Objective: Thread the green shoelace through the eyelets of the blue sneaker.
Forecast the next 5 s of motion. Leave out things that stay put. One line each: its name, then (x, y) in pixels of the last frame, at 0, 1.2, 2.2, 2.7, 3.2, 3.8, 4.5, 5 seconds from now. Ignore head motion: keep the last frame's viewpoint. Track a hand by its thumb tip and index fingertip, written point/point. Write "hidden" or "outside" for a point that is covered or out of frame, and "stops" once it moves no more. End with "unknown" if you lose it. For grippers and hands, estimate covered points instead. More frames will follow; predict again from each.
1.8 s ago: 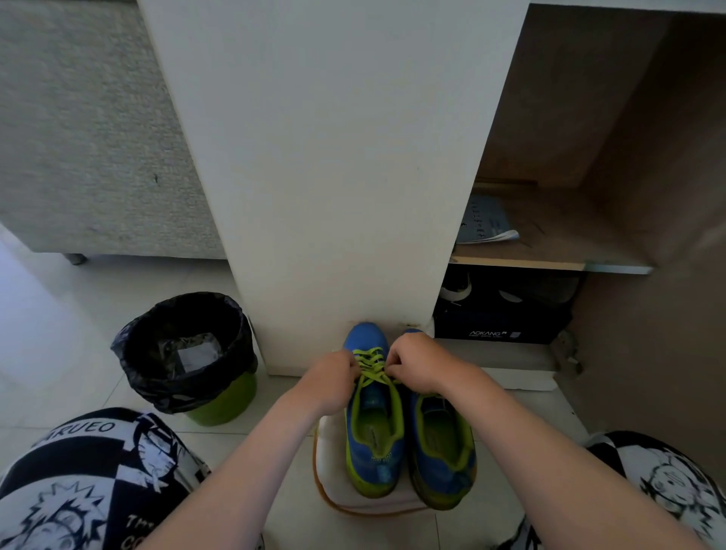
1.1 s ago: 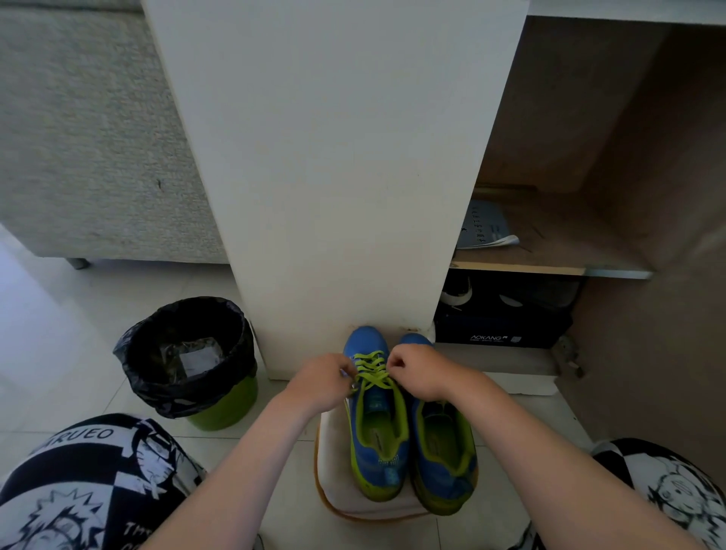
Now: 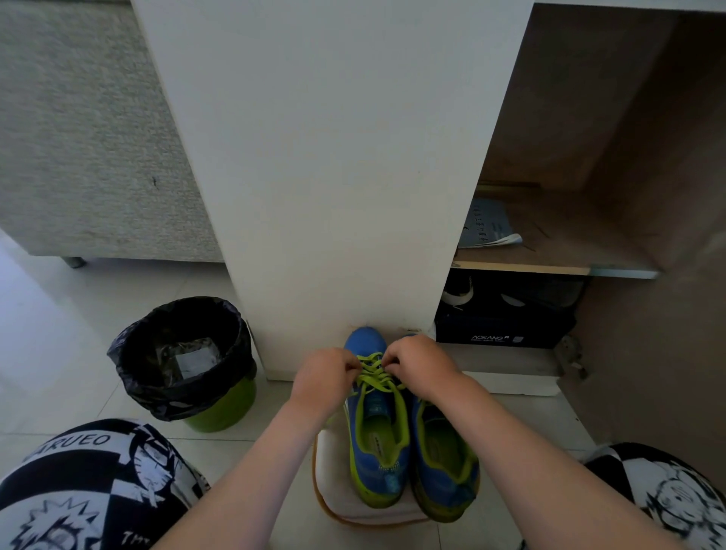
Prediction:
left hand: (354, 368)/(360, 371) (353, 357)/(353, 361) (346, 363)/(351, 347) (349, 351)/(347, 358) (356, 362)/(358, 361) (353, 366)/(352, 363) (351, 365)/(349, 367) (361, 379)/(363, 378)
right hand: (390, 365)/(387, 371) (383, 350)/(382, 356) (386, 344)/(381, 345) (382, 344)/(381, 349) (380, 355)/(369, 353) (387, 355)/(380, 353) (397, 361)/(388, 362) (386, 367)/(379, 369)

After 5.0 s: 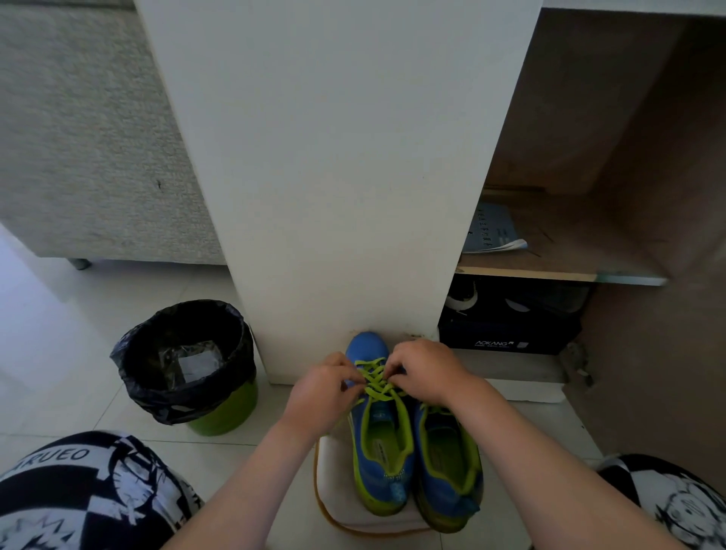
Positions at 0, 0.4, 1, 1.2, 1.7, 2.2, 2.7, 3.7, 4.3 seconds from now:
left hand: (364, 386)/(365, 384) (353, 368)/(348, 375) (354, 378)/(356, 380) (371, 399)/(361, 364) (353, 401)/(352, 382) (372, 422)/(369, 380) (358, 392)/(354, 382) (341, 374)/(364, 353) (367, 325)/(373, 343)
right hand: (388, 373)/(381, 375) (396, 364)/(392, 368) (406, 376)/(403, 383) (384, 400)/(384, 363) (404, 400)/(394, 357) (390, 428)/(394, 411) (379, 388)/(389, 368) (418, 377)/(391, 357) (378, 324)/(375, 334)

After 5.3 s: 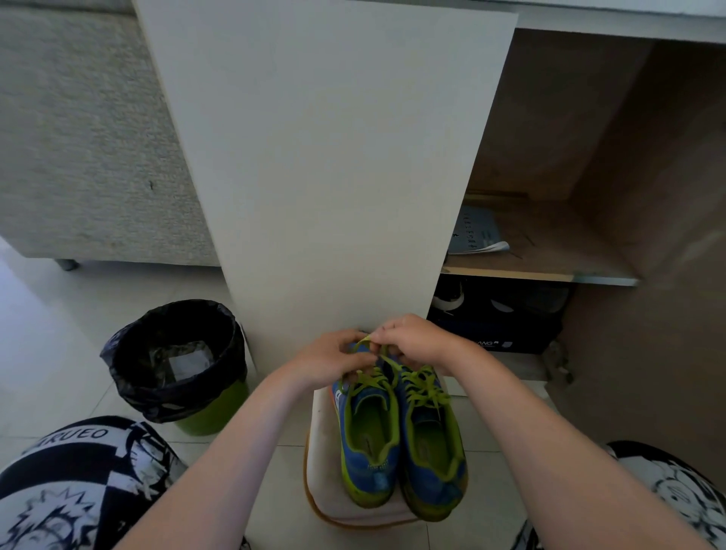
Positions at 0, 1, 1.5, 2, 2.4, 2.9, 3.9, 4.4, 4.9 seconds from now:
left hand: (374, 357)/(380, 350) (364, 367)/(381, 335) (355, 342)/(361, 358) (333, 356)/(319, 382) (329, 366)/(308, 391) (359, 339)/(356, 355) (391, 369)/(371, 381) (361, 364)/(355, 376) (366, 357)/(355, 372)
right hand: (373, 334)/(374, 352) (377, 330)/(399, 345) (377, 324)/(393, 344) (400, 357)/(424, 362) (399, 357)/(428, 371) (362, 358)/(362, 358) (381, 340)/(374, 342) (363, 378)/(370, 363) (363, 365)/(368, 369)

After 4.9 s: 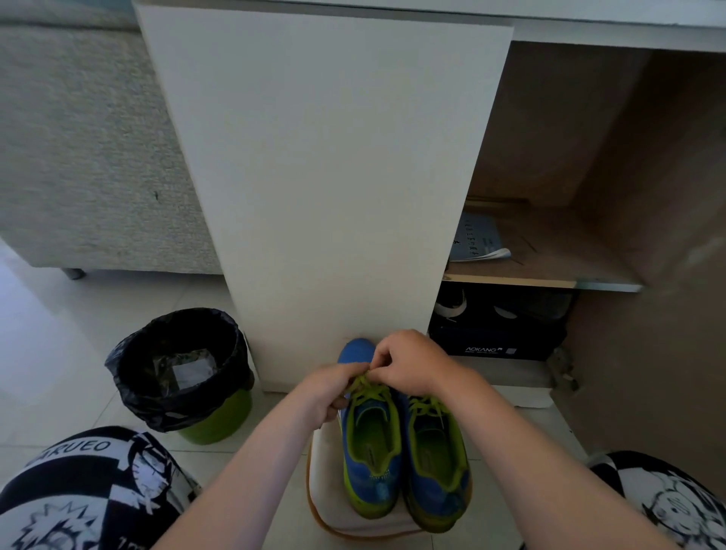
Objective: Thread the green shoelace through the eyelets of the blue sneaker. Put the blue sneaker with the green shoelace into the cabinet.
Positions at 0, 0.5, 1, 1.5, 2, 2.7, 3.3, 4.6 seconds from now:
blue sneaker with green trim: (370, 431) (370, 431) (370, 431) (366, 432) (362, 439) (490, 390) (549, 251) (568, 225)
blue sneaker with green trim: (432, 440) (432, 440) (432, 440) (431, 440) (419, 442) (562, 403) (607, 260) (620, 230)
green shoelace: (366, 387) (368, 385) (368, 388) (368, 388) (366, 394) (497, 332) (553, 210) (571, 192)
left hand: (368, 365)/(357, 381) (350, 371)/(339, 393) (345, 366)/(340, 385) (358, 427)/(361, 389) (356, 431)/(361, 391) (474, 358)/(479, 308) (534, 228)/(550, 210) (571, 266)/(581, 214)
right hand: (365, 374)/(370, 377) (395, 386)/(395, 394) (405, 372)/(387, 356) (442, 412)/(426, 371) (419, 442)/(427, 376) (588, 400)/(574, 331) (620, 256)/(613, 215) (598, 267)/(599, 216)

